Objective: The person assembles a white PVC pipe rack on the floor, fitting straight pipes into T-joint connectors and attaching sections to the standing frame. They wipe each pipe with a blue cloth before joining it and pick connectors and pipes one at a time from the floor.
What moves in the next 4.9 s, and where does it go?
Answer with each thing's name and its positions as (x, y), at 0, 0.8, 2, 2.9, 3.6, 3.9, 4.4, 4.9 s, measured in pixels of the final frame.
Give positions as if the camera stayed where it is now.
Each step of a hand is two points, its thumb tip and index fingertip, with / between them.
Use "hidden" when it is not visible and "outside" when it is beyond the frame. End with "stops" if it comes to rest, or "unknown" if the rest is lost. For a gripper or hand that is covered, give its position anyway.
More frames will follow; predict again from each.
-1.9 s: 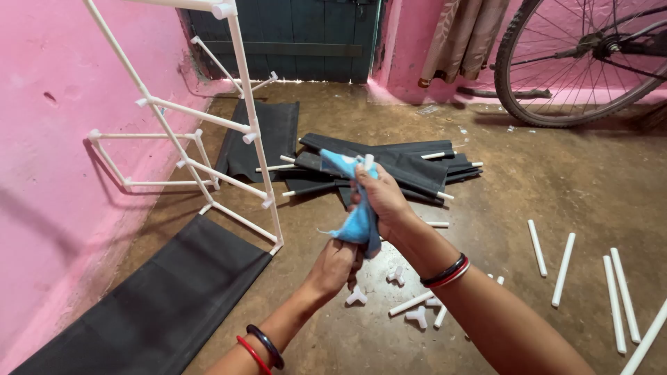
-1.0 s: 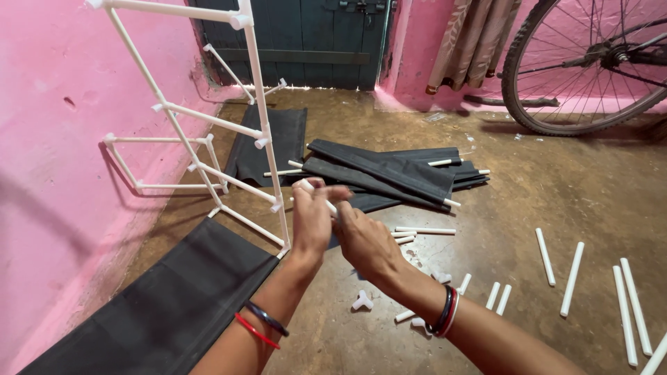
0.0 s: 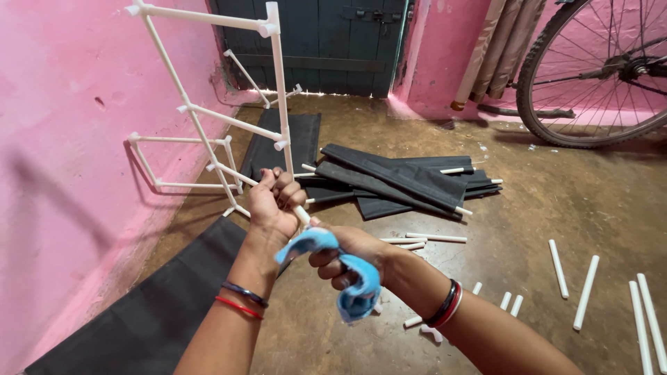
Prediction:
blue dotted cloth: (344, 269) (356, 237) (343, 215) (392, 210) (365, 237) (351, 252) (343, 214) (344, 204)
short white PVC pipe: (300, 214) (350, 182) hidden (380, 218) (296, 179) (308, 175) hidden hidden
left hand: (267, 167)/(276, 178) (318, 179)/(350, 165) (314, 182)/(336, 193) (378, 234)/(380, 213) (289, 168)/(297, 167) (295, 139)/(304, 154) (289, 78)/(301, 102) (302, 65)/(314, 82)
right hand: (308, 229)/(303, 263) (348, 187)/(358, 162) (337, 218)/(340, 203) (412, 145)/(398, 174) (331, 233)/(321, 194) (320, 180)/(321, 208) (312, 134)/(312, 147) (315, 117)/(318, 137)

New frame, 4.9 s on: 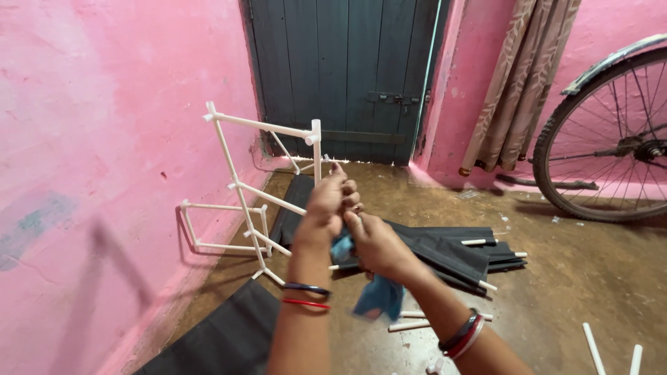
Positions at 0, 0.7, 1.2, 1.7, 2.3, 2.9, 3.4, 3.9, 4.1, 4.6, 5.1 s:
blue dotted cloth: (373, 286) (358, 282) (199, 356) outside outside outside outside outside outside outside outside
short white PVC pipe: hidden (295, 212) (114, 226) outside outside outside outside outside outside outside outside
left hand: (337, 162)/(347, 176) (287, 174)/(287, 161) (76, 177)/(60, 150) unknown
right hand: (349, 210)/(351, 224) (303, 235)/(309, 232) (96, 337)/(106, 328) outside unknown

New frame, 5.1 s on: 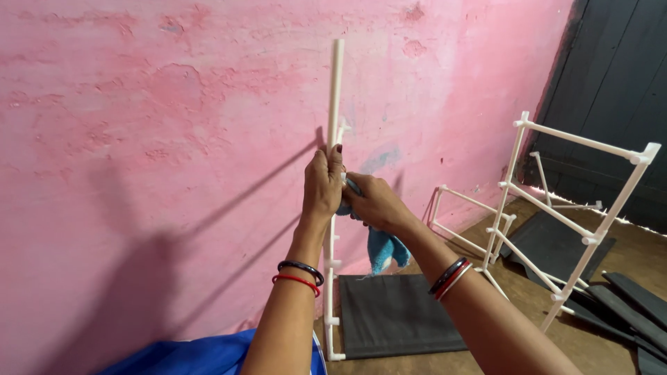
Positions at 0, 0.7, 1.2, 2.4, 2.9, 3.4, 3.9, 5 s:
blue dotted cloth: (381, 242) (396, 235) (357, 201) (625, 299) outside outside outside outside
left hand: (337, 146)/(339, 165) (340, 147)/(344, 157) (345, 154)/(341, 141) (579, 202)/(577, 205) outside outside outside outside
right hand: (340, 184)/(343, 195) (351, 185)/(348, 188) (329, 131)/(334, 146) (571, 227)/(572, 216) outside outside outside outside

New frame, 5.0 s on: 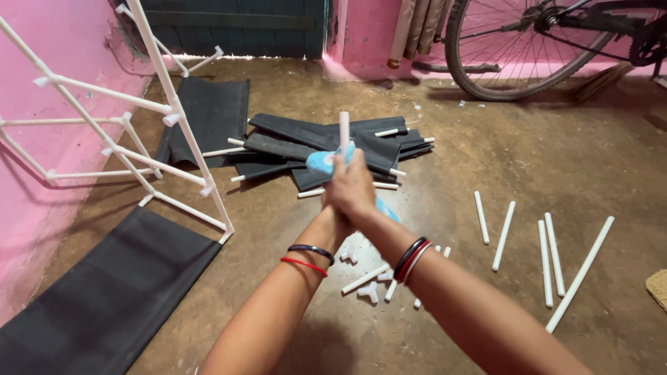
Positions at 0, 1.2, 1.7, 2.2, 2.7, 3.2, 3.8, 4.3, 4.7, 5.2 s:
blue dotted cloth: (328, 164) (329, 239) (242, 223) (165, 194) (105, 157) outside outside outside outside (39, 50)
short white PVC pipe: (344, 146) (250, 168) (228, 178) (75, 87) outside outside outside outside outside outside
left hand: (339, 164)/(355, 174) (233, 120)/(241, 125) (150, 90)/(217, 61) (79, 59)/(84, 50) outside outside outside outside outside outside
right hand: (337, 153)/(343, 164) (252, 182)/(284, 181) (191, 127)/(212, 73) (88, 72)/(122, 93) outside/(23, 91) outside outside outside outside outside

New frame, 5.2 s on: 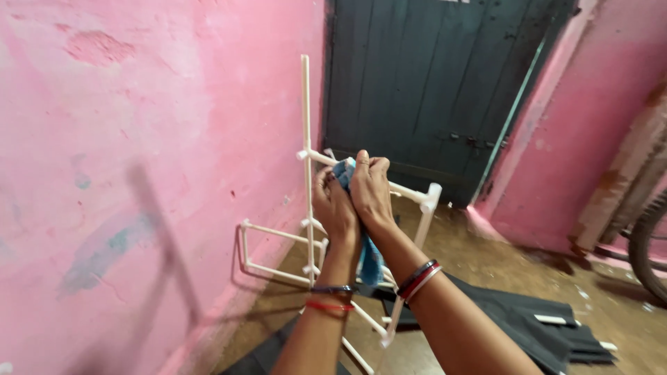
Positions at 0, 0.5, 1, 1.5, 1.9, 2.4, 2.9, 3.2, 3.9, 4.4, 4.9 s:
blue dotted cloth: (365, 240) (503, 281) outside outside outside outside outside outside outside outside (661, 364)
short white PVC pipe: hidden hidden outside outside outside outside outside outside (597, 358) outside outside
left hand: (331, 178)/(331, 170) (488, 258)/(511, 257) outside outside outside outside outside outside (564, 311)/(569, 314) (513, 298)/(517, 287) (633, 341)/outside
right hand: (364, 154)/(366, 166) (519, 297)/(504, 270) outside outside outside outside outside outside outside outside (655, 365)/outside

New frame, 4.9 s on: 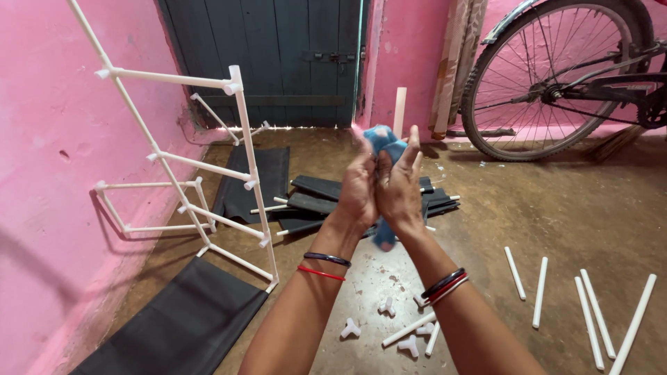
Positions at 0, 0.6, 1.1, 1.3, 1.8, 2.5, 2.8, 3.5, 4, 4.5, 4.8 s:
blue dotted cloth: (384, 156) (361, 253) (340, 239) (320, 202) (272, 118) (262, 119) (268, 122) (268, 136) (313, 165) (448, 226) (475, 245)
short white PVC pipe: (399, 125) (341, 188) (305, 151) (304, 105) (282, 10) outside outside (236, 12) (233, 21) (233, 21) hidden
left hand: (362, 145)/(393, 146) (320, 130)/(336, 141) (303, 100)/(315, 103) (256, 89)/(254, 78) (249, 83)/(235, 61) (241, 84)/(233, 64) (239, 83)/(232, 65) (240, 92)/(196, 66) (281, 109)/(259, 88) (446, 213)/(449, 204) (472, 214)/(491, 231)
right hand: (381, 158)/(409, 129) (353, 177)/(345, 208) (293, 186)/(301, 184) (287, 140)/(287, 144) (239, 37)/(247, 37) (220, 40)/(222, 40) (232, 44)/(227, 45) (230, 54)/(225, 59) (294, 85)/(305, 92) (484, 181)/(458, 187) (479, 216)/(479, 204)

